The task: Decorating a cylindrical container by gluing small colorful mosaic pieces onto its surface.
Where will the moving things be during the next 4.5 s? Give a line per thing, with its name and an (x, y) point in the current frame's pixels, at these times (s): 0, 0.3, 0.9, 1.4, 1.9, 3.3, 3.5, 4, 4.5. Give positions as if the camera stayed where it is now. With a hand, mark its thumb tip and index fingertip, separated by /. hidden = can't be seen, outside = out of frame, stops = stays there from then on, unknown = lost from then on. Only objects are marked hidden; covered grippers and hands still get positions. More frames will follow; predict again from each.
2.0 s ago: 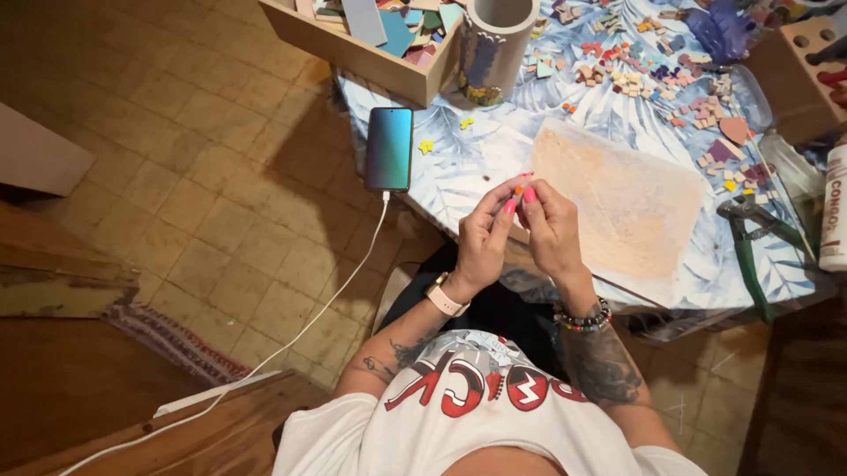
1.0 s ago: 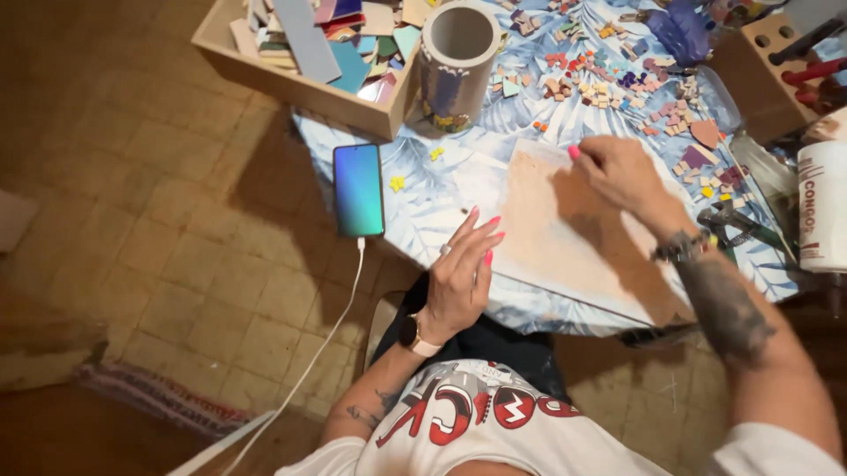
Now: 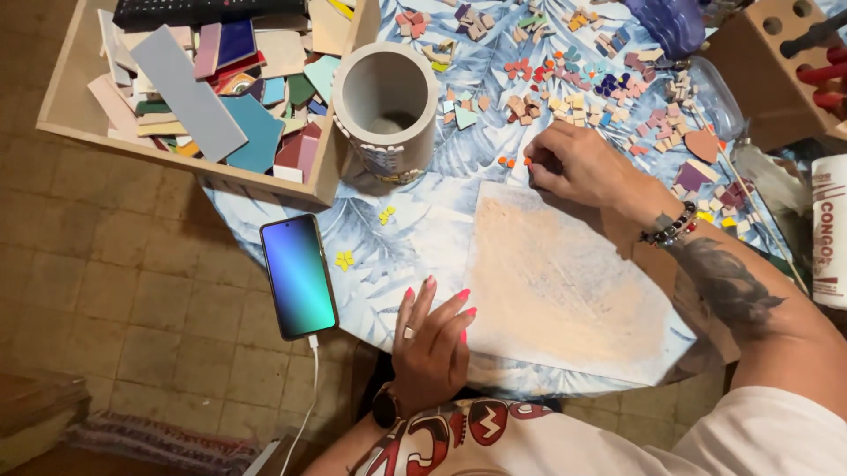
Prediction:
left hand: (458, 335)/(472, 317) (456, 332)/(471, 315) (458, 331)/(471, 314) (452, 331)/(470, 314) (446, 332)/(467, 317) (499, 403)/(505, 393) (489, 395)/(489, 386) (480, 387)/(488, 371) (476, 398)/(466, 369)
right hand: (531, 167)/(533, 157) (522, 165)/(532, 158) (524, 167)/(528, 156) (587, 33)/(589, 35) (570, 33)/(575, 37) (512, 347)/(523, 321) (505, 338)/(495, 347) (492, 351)/(481, 362) (492, 366)/(483, 366)

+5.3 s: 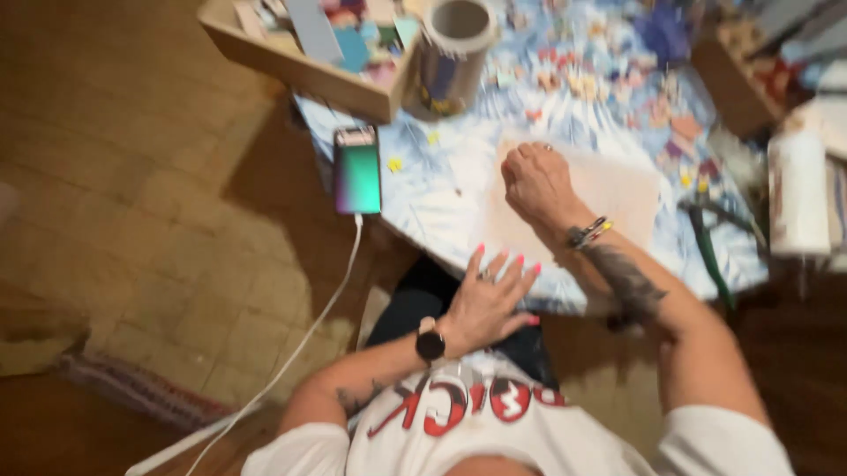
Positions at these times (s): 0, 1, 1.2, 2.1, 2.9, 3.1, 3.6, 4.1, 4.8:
left hand: (535, 319)/(540, 270) (532, 321)/(535, 267) (535, 321)/(535, 266) (530, 225)/(530, 215) (529, 257)/(525, 214) (529, 309)/(543, 263) (525, 314)/(542, 265) (526, 319)/(541, 262) (554, 271)/(561, 231)
right hand: (506, 164)/(517, 170) (528, 227)/(537, 227) (623, 260)/(623, 263) (525, 217)/(519, 234) (541, 227)/(548, 239) (591, 269)/(601, 270) (508, 176)/(522, 178) (516, 190)/(532, 193) (583, 256)/(580, 260)

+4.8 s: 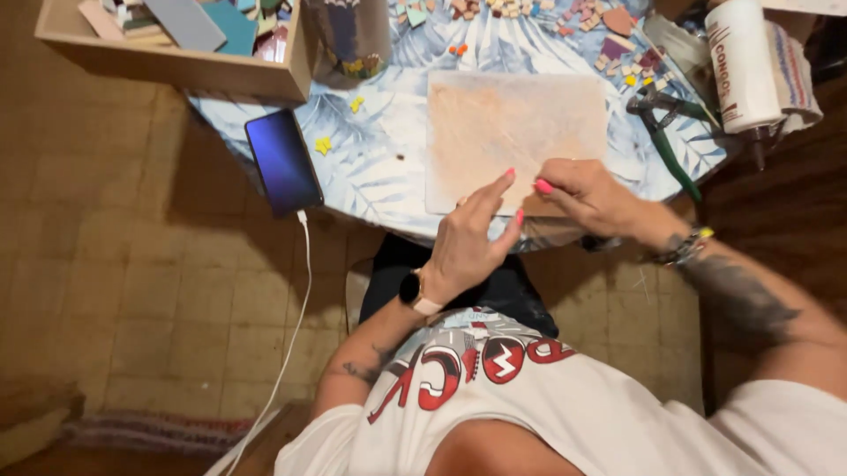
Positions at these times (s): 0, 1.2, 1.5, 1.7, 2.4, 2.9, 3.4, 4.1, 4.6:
left hand: (518, 218)/(514, 176) (513, 254)/(504, 200) (513, 258)/(502, 197) (523, 256)/(504, 199) (513, 209)/(517, 185) (513, 210)/(515, 192) (513, 217)/(519, 201) (504, 260)/(495, 202) (508, 266)/(490, 202)
right hand: (544, 194)/(542, 198) (467, 145)/(476, 145) (516, 185)/(512, 174) (605, 204)/(588, 190) (515, 193)/(506, 216) (513, 195)/(510, 223) (513, 206)/(511, 220) (453, 94)/(468, 96) (530, 191)/(540, 190)

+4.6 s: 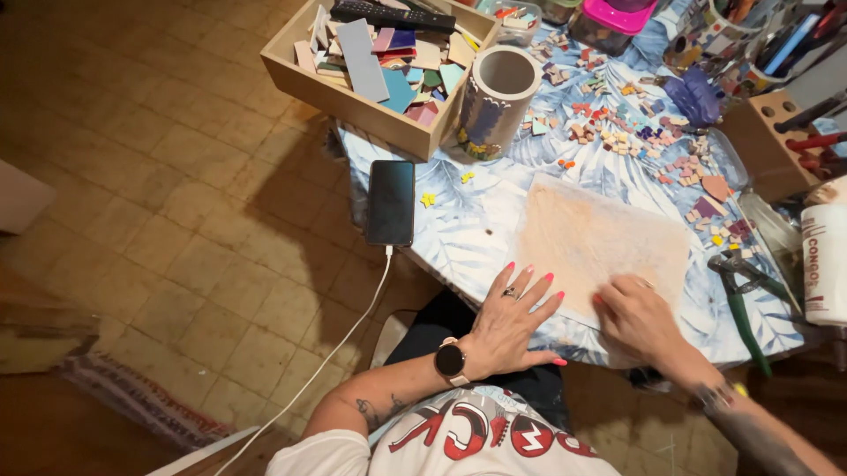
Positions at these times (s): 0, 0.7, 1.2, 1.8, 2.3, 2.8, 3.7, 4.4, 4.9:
left hand: (561, 364)/(562, 298) (565, 364)/(559, 295) (574, 285)/(578, 262) (576, 285)/(585, 272) (573, 288)/(584, 273) (548, 357)/(563, 310) (537, 359)/(554, 311) (564, 304)/(566, 277) (564, 289)/(572, 271)
right hand: (597, 303)/(607, 305) (642, 321)/(656, 326) (570, 278)/(561, 287) (576, 280)/(582, 315) (572, 280)/(578, 314) (584, 312)/(578, 296) (543, 226)/(551, 225) (597, 280)/(598, 279) (569, 275)/(565, 297)

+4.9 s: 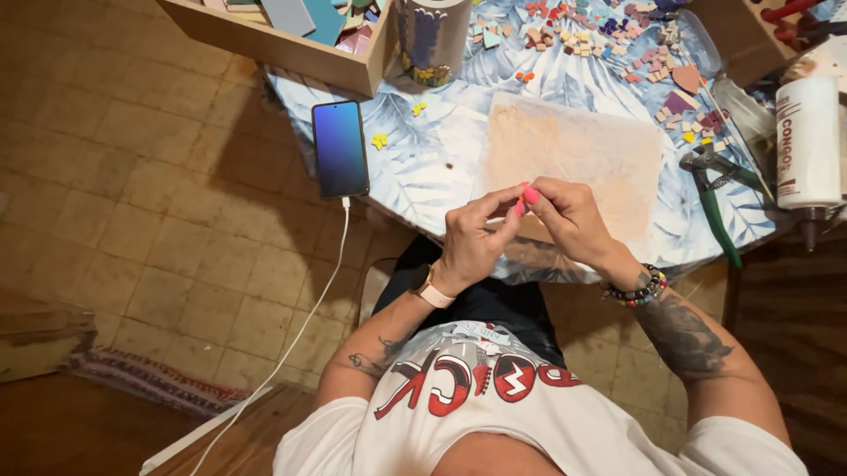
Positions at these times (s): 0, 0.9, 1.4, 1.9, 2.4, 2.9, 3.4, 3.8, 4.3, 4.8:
small orange mosaic piece: (521, 200) hidden hidden (534, 217) hidden hidden hidden hidden hidden (527, 197)
left hand: (520, 207)/(526, 187) (519, 263)/(516, 217) (530, 222)/(536, 190) (530, 224)/(538, 205) (528, 256)/(523, 219) (528, 270)/(520, 217) (558, 229)/(569, 194) (548, 217)/(573, 198) (544, 213)/(547, 200) (525, 203)/(536, 180)
right hand: (525, 192)/(525, 215) (497, 119)/(512, 135) (568, 208)/(570, 214) (538, 209)/(543, 237) (571, 219)/(582, 219) (517, 176)/(524, 169) (569, 192)/(566, 209) (558, 208)/(541, 219) (548, 206)/(528, 214) (537, 187)/(524, 200)

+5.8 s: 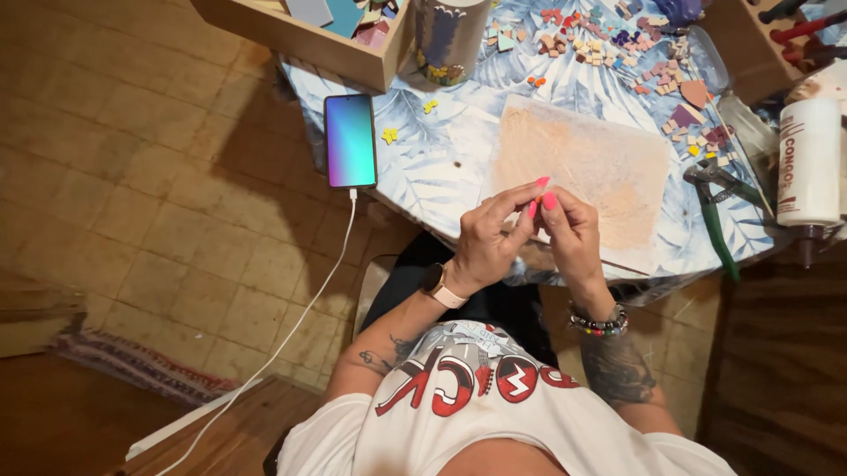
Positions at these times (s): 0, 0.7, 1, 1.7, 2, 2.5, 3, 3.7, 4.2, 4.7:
small orange mosaic piece: (539, 200) hidden hidden hidden hidden (532, 229) (528, 233) stops
left hand: (536, 207)/(548, 189) (522, 257)/(521, 226) (525, 268)/(520, 226) (525, 274)/(519, 230) (533, 273)/(523, 228) (532, 240)/(541, 211) (523, 245)/(523, 195) (514, 260)/(517, 232) (531, 248)/(537, 220) (524, 242)/(532, 224)
right hand: (544, 195)/(526, 211) (507, 144)/(517, 142) (504, 151)/(514, 156) (510, 192)/(523, 195) (582, 238)/(592, 238) (534, 221)/(522, 226) (532, 224)/(524, 236) (559, 252)/(562, 253) (533, 227)/(522, 241) (533, 227)/(522, 254)

